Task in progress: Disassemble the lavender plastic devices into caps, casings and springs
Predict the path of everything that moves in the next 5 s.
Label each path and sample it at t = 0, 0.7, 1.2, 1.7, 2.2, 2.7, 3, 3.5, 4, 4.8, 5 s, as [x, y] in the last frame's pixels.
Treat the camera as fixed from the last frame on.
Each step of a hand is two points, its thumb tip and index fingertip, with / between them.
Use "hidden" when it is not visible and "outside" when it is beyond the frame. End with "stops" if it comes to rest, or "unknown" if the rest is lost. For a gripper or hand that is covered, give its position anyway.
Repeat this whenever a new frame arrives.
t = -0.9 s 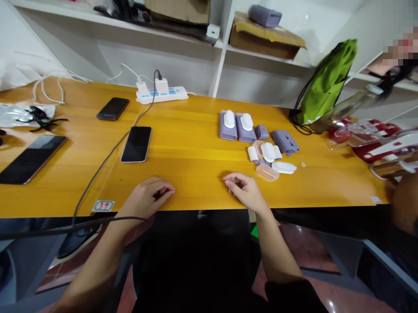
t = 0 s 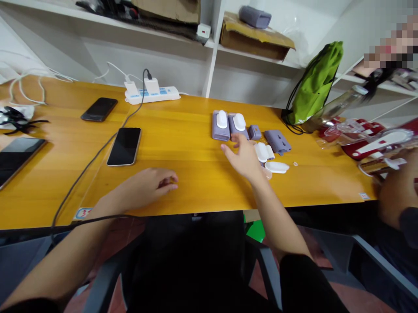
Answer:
lavender plastic casing: [221, 128] [212, 132] [200, 160] stops
white oval brush attachment: [222, 119] [214, 125] [202, 156] [199, 159] [200, 160] stops
translucent plastic cap: hidden [202, 121] [183, 157] [185, 159] [185, 160] [182, 161] stops
left hand: [176, 184]/[175, 185] [193, 154]/[192, 142] [198, 169]/[197, 150] unknown
right hand: [222, 145]/[228, 137] [215, 143]/[222, 126] [200, 164]/[194, 150] [189, 163]/[191, 163] [192, 164]/[192, 164] [196, 169]/[195, 159] [193, 167]/[194, 160] [197, 168]/[200, 157] [199, 162]/[203, 158] [206, 161]/[208, 159] [212, 152]/[214, 158]

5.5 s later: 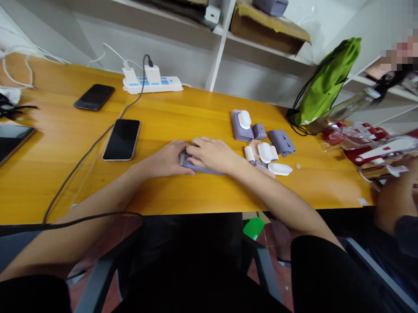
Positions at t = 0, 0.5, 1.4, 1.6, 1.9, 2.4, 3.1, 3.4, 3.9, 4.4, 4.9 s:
lavender plastic casing: [202, 163] [202, 162] [203, 164] [203, 163] [202, 162] [202, 163] [202, 160] [207, 161] [202, 173] [206, 177] [218, 182]
white oval brush attachment: [204, 157] [202, 157] [201, 159] [203, 158] [204, 157] [206, 156] [235, 151] [237, 155] [243, 155] stops
translucent plastic cap: [182, 158] [181, 157] [181, 160] [180, 159] [183, 158] [182, 156] [179, 159] [185, 159] [190, 144] [216, 143] [224, 144]
white plastic insert: hidden hidden hidden hidden hidden hidden hidden hidden [181, 171] [187, 174] [196, 176]
left hand: [197, 172]/[195, 154] [195, 174]/[197, 148] [196, 174]/[198, 150] [196, 174]/[197, 149] [202, 172]/[199, 152] [201, 162]/[201, 151] [191, 177]/[195, 147] [196, 177]/[198, 146] [197, 162]/[198, 132] [224, 156]/[223, 138] [240, 166]/[240, 145]
right hand: [188, 158]/[189, 155] [197, 168]/[199, 153] [206, 164]/[201, 152] [206, 160]/[203, 155] [205, 163]/[202, 153] [208, 165]/[212, 155] [232, 155]/[243, 150] [220, 162]/[230, 145] [205, 187]/[207, 160] [204, 195]/[209, 163] [218, 204]/[221, 169]

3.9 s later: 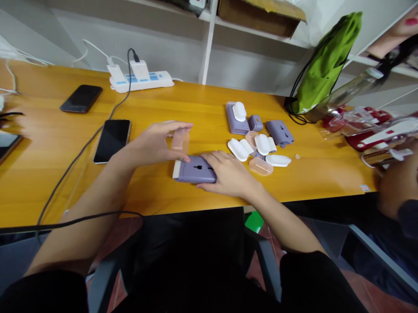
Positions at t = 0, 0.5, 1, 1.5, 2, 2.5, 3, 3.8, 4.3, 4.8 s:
lavender plastic casing: [198, 170] [203, 174] [214, 178] [216, 178] [216, 178] [208, 159] [200, 156] [199, 157] [198, 161] [198, 162]
white oval brush attachment: [239, 150] [239, 150] [239, 150] [239, 146] [248, 145] stops
translucent plastic cap: [181, 141] [210, 139] [218, 139] [226, 139] [234, 142] [233, 138] stops
white plastic insert: [176, 170] [182, 172] [191, 174] [192, 174] [192, 174] hidden hidden hidden hidden hidden
left hand: [190, 159]/[189, 128] [219, 151]/[217, 133] [236, 161]/[236, 139] [231, 152]/[229, 136] [236, 152]/[232, 127] [202, 172]/[210, 150] [189, 165]/[200, 145] [200, 167]/[202, 148] [198, 165]/[197, 162] [199, 168]/[197, 163]
right hand: [200, 185]/[201, 156] [200, 193]/[204, 159] [215, 200]/[216, 165] [240, 150]/[239, 145] [242, 167]/[245, 149] [222, 169]/[222, 147] [213, 161]/[212, 143] [212, 166]/[210, 144] [207, 169]/[209, 156] [208, 171]/[208, 160]

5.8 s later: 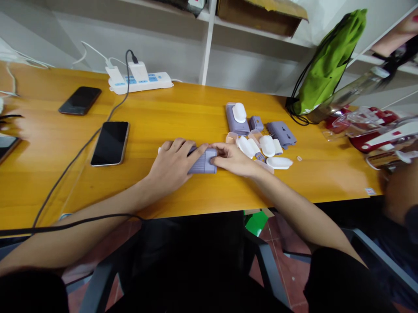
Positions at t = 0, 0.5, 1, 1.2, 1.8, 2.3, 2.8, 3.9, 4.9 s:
white plastic insert: [159, 150] [159, 153] hidden hidden hidden hidden hidden [162, 159] [163, 158]
left hand: [191, 166]/[205, 146] [190, 166]/[205, 148] [194, 167]/[207, 148] [197, 169]/[206, 147] [207, 164]/[203, 159] [209, 168]/[205, 156] [211, 172]/[201, 158] [208, 175]/[206, 151] [210, 175]/[207, 151]
right hand: [209, 162]/[206, 156] [208, 165]/[206, 151] [210, 167]/[215, 151] [208, 166]/[212, 150] [209, 170]/[210, 153] [210, 173]/[209, 155] [210, 177]/[208, 158] [210, 170]/[210, 152] [208, 165]/[209, 153]

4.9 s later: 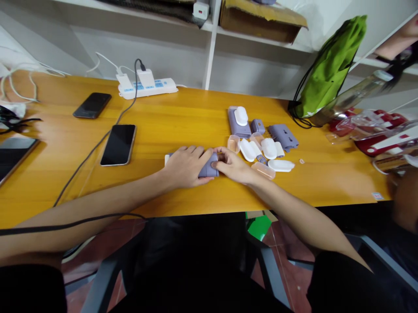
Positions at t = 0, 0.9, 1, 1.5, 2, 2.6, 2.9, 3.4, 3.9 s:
lavender plastic casing: [204, 166] [205, 166] [205, 167] [184, 175] [183, 173] [191, 162] [198, 160] stops
white plastic insert: [167, 159] [166, 160] [166, 161] [156, 185] [152, 178] [164, 172] hidden hidden hidden
left hand: [212, 176]/[209, 152] [213, 177]/[210, 151] [211, 181]/[210, 154] [207, 177]/[206, 175] [203, 178]/[203, 183] [204, 169]/[207, 156] [197, 170]/[202, 147] [195, 171]/[201, 151] [194, 169]/[202, 147]
right hand: [210, 166]/[211, 155] [210, 164]/[212, 155] [208, 164]/[211, 157] [206, 183]/[198, 159] [205, 179]/[194, 160] [204, 163]/[200, 145] [207, 157]/[205, 147] [210, 162]/[204, 151] [209, 164]/[204, 149]

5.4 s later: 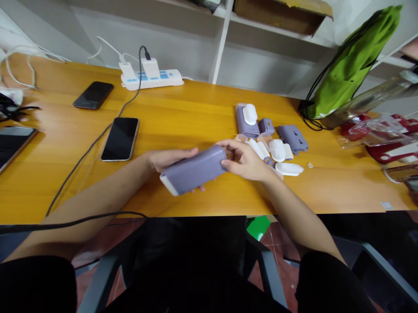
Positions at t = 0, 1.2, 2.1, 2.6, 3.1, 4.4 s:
lavender plastic casing: [195, 170] [203, 160] [199, 157] [206, 160] [202, 157] [199, 155]
white plastic insert: [168, 185] [198, 136] [199, 107] [236, 107] [252, 144] [254, 149]
left hand: [201, 147]/[211, 170] [213, 145]/[213, 136] [209, 94]/[200, 95] [212, 138]/[214, 86] [211, 172]/[215, 147] [207, 162]/[213, 140]
right hand: [219, 161]/[214, 147] [209, 161]/[212, 134] [210, 161]/[224, 125] [229, 125]/[233, 103] [246, 160]/[247, 151] [207, 163]/[196, 163]

